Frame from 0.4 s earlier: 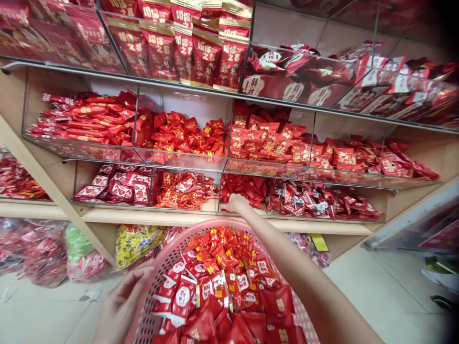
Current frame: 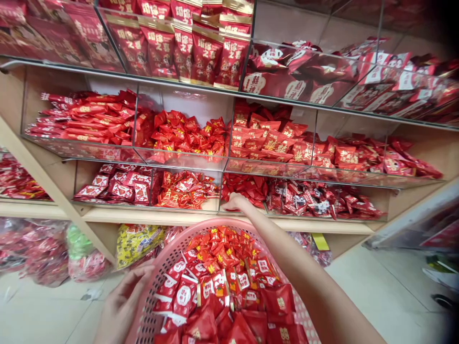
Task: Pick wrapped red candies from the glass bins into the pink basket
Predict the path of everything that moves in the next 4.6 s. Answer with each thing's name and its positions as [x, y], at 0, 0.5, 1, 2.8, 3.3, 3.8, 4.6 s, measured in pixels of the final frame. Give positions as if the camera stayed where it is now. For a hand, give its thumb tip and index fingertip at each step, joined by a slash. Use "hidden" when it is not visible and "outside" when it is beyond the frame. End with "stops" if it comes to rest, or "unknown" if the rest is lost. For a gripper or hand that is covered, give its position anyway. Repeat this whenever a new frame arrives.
red candy packet with gold print: hidden [241, 203] [236, 230] hidden hidden hidden hidden
red candy packet with gold print: hidden hidden hidden hidden hidden [257, 203] [236, 260]
right hand: [224, 209]/[228, 205] [244, 196]/[236, 203] [238, 220]/[228, 229] [237, 329]/[244, 327] [240, 209]/[249, 204] [250, 201]/[252, 202] [244, 274]/[241, 268]

